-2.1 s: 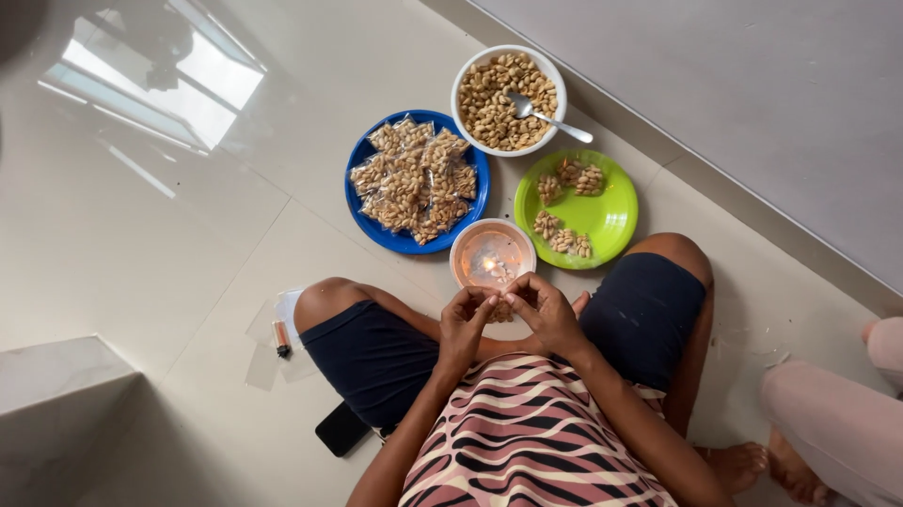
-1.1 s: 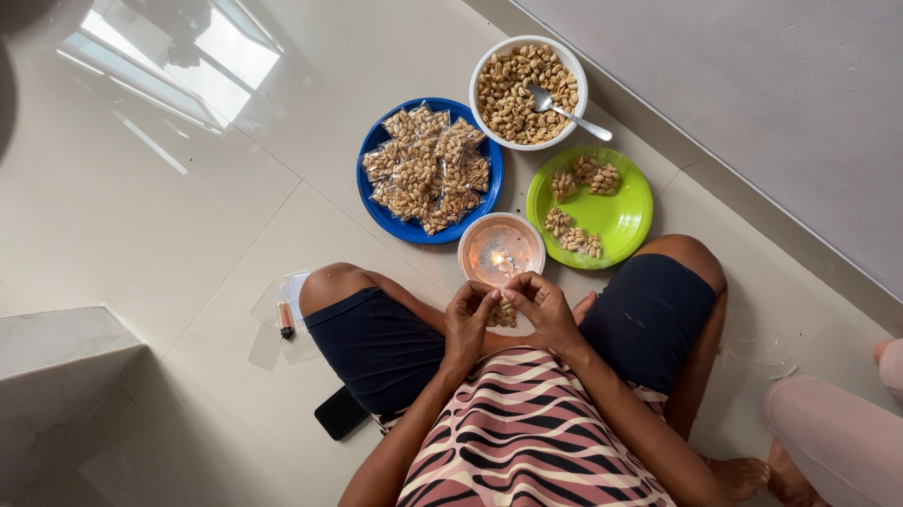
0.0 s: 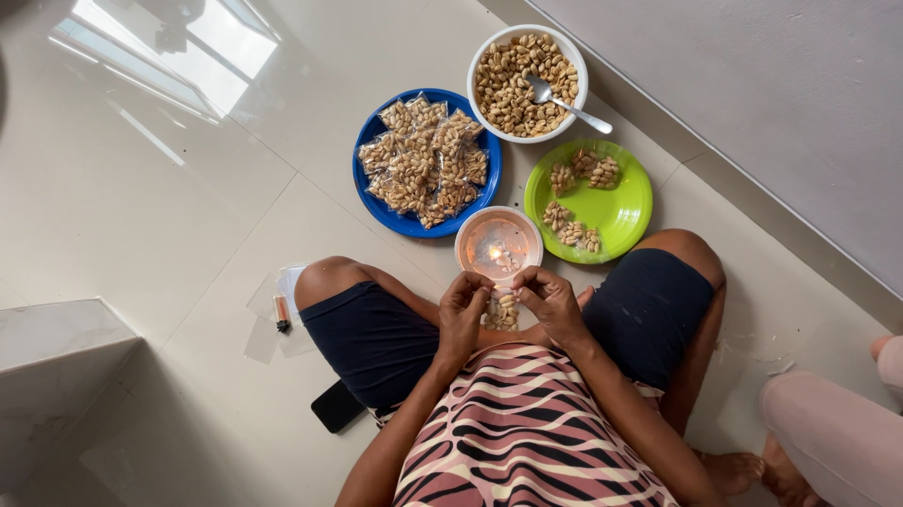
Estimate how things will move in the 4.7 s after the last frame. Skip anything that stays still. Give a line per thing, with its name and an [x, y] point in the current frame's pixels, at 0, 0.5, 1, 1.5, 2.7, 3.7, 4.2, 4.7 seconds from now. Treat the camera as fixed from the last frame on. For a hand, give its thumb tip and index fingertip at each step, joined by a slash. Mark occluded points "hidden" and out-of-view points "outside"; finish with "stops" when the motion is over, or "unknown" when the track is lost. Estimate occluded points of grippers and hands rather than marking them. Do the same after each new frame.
small clear packet of peanuts: [501, 310] [502, 310] [504, 308] [504, 304] [503, 298] [506, 290] [508, 287] [511, 284]
right hand: [515, 289]/[513, 288] [515, 291]/[511, 291] [514, 292]/[510, 276] [510, 284]/[507, 285] [498, 274]/[502, 276] [503, 266]/[506, 267] [509, 261]/[511, 260] [516, 258]/[515, 258]

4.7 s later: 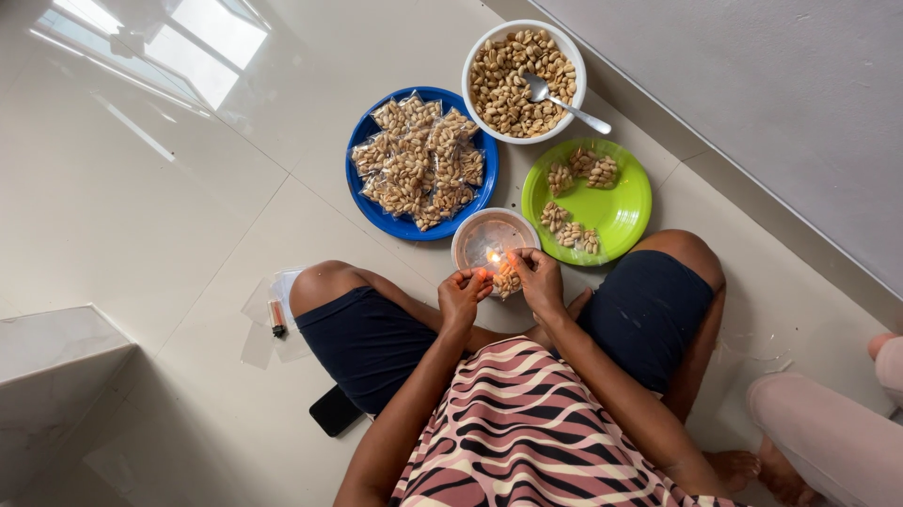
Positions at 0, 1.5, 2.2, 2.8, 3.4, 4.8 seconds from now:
small clear packet of peanuts: [505, 280] [506, 295] [457, 306] [473, 300] stops
left hand: [481, 271]/[481, 272] [493, 276]/[489, 280] [443, 295]/[407, 259] [446, 293]/[426, 270] [483, 303]/[479, 310] [479, 308]/[471, 297]
right hand: [510, 255]/[509, 255] [507, 266]/[506, 265] [517, 281]/[517, 280] [479, 304]/[479, 290] [486, 298]/[491, 305] [483, 303]/[484, 309]

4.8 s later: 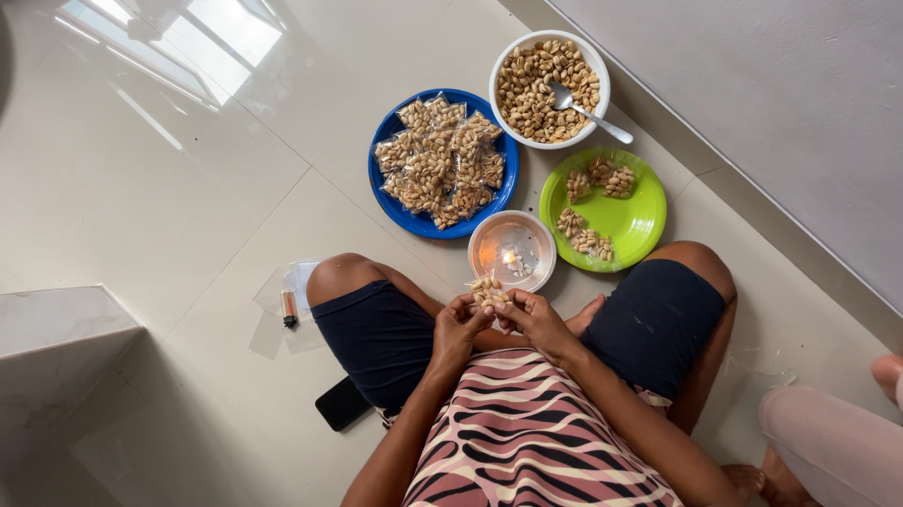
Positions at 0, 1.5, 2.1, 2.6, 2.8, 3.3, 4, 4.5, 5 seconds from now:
small clear packet of peanuts: [488, 294] [483, 292] [410, 199] [403, 146] stops
small clear packet of peanuts: [619, 182] [619, 182] [619, 182] [619, 182] [619, 182] [619, 182] [614, 183] [524, 302] [510, 304]
left hand: [490, 309]/[482, 297] [491, 310]/[482, 306] [419, 215]/[409, 211] [413, 163]/[405, 161] [415, 188]/[411, 178] [480, 293]/[481, 279] [491, 305]/[497, 291] [526, 315]/[520, 294] [505, 293]/[507, 285]
right hand: [495, 303]/[495, 310] [489, 308]/[488, 298] [506, 317]/[504, 325] [519, 309]/[519, 325] [521, 312]/[521, 325] [588, 256]/[582, 262] [624, 199]/[624, 190] [524, 310]/[523, 306] [519, 297]/[520, 291]

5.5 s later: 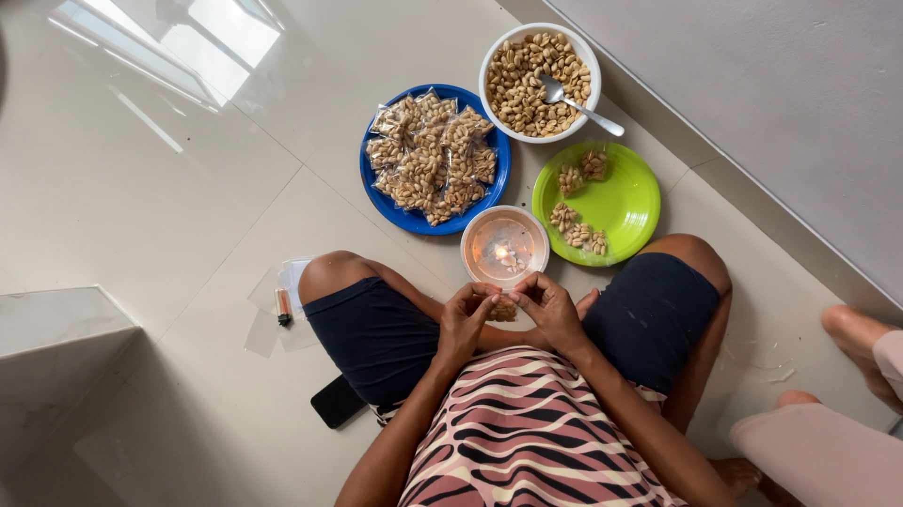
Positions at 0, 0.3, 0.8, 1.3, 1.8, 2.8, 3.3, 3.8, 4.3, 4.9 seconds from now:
left hand: [499, 297]/[501, 293] [500, 297]/[500, 299] [487, 291]/[492, 285] [493, 300]/[493, 295] [495, 301]/[495, 299] [496, 295]/[493, 293] [493, 294]/[492, 296] [487, 288]/[485, 291] stops
right hand: [510, 296]/[514, 293] [503, 297]/[505, 295] [506, 296]/[505, 290] [511, 300]/[508, 296] [509, 302]/[507, 298] [509, 296]/[511, 297] [512, 293]/[512, 295] [509, 283]/[510, 285] [506, 277]/[507, 280] [503, 270]/[505, 274]

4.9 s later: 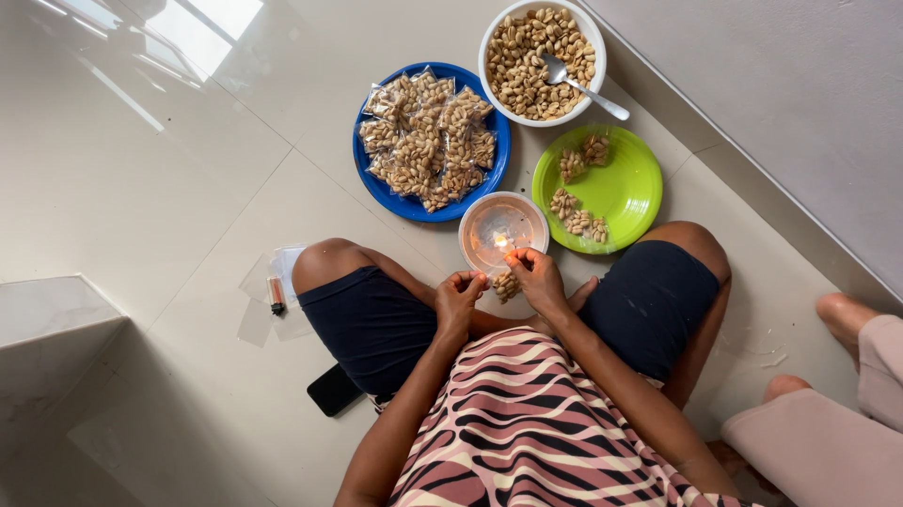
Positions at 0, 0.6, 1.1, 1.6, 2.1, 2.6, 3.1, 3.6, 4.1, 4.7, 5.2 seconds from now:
small clear packet of peanuts: [506, 284] [507, 277] [506, 274] [507, 269] [511, 266] [512, 264] [514, 262] [517, 263] [529, 279] [501, 293] [496, 295]
left hand: [484, 277]/[480, 276] [485, 272]/[480, 272] [485, 271]/[481, 270] [488, 265]/[482, 264] [489, 261]/[483, 259] [492, 256]/[486, 255] [493, 253]/[486, 252] [497, 252]/[490, 251] [507, 268]/[493, 260] [490, 284]/[477, 263] [504, 297]/[501, 293]
right hand: [505, 260]/[506, 263] [504, 252]/[506, 254] [507, 250]/[508, 250] [510, 245]/[511, 246] [515, 242]/[515, 242] [518, 241]/[519, 241] [522, 240]/[522, 240] [527, 243]/[527, 243] [542, 263]/[541, 262] [506, 283]/[505, 293] [519, 267]/[502, 265]

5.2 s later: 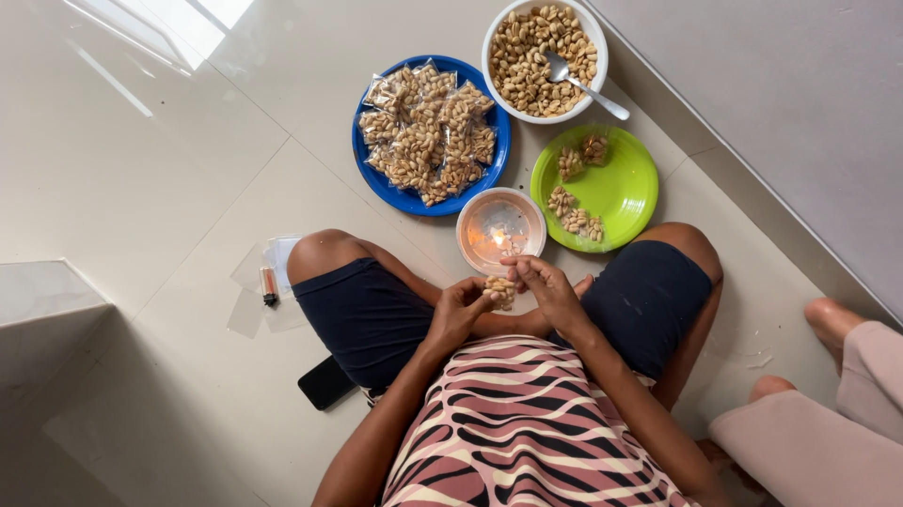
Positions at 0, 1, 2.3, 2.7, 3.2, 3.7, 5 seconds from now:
small clear packet of peanuts: [498, 292] [482, 283] [469, 286] [452, 247] [434, 135] [431, 147] [431, 147]
small clear packet of peanuts: [594, 148] [594, 148] [594, 148] [594, 148] [594, 148] [594, 148] [669, 169]
left hand: [505, 294]/[502, 290] [480, 290]/[473, 284] [450, 269]/[449, 278] [427, 238]/[434, 238] [416, 148]/[401, 133] [455, 261]/[464, 252] [508, 302]/[513, 290]
right hand: [521, 264]/[504, 262] [488, 273]/[485, 285] [469, 289]/[474, 312] [476, 302]/[471, 315] [490, 306]/[485, 313] [522, 288]/[521, 308] [667, 187]/[667, 184]

